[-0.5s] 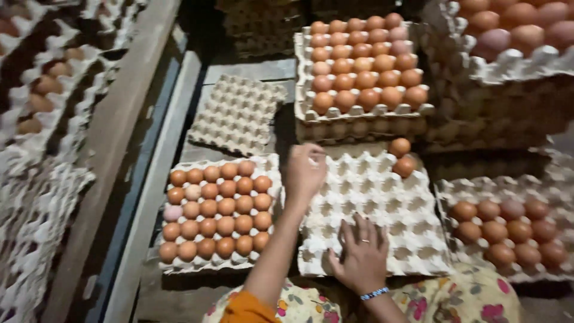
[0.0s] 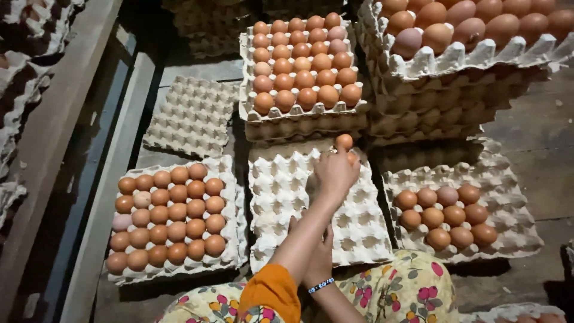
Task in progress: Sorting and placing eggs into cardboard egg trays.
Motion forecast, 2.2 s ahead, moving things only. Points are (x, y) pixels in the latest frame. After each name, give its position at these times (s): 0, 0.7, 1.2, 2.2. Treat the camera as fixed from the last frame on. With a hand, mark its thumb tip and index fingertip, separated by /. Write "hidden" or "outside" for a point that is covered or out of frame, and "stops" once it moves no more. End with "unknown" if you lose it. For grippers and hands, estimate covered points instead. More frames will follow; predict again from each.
brown egg: (351, 159) (229, 162) (224, 167) hidden
left hand: (357, 160)/(342, 153) (231, 168)/(226, 155) (223, 168)/(224, 164) (245, 179)/(227, 157)

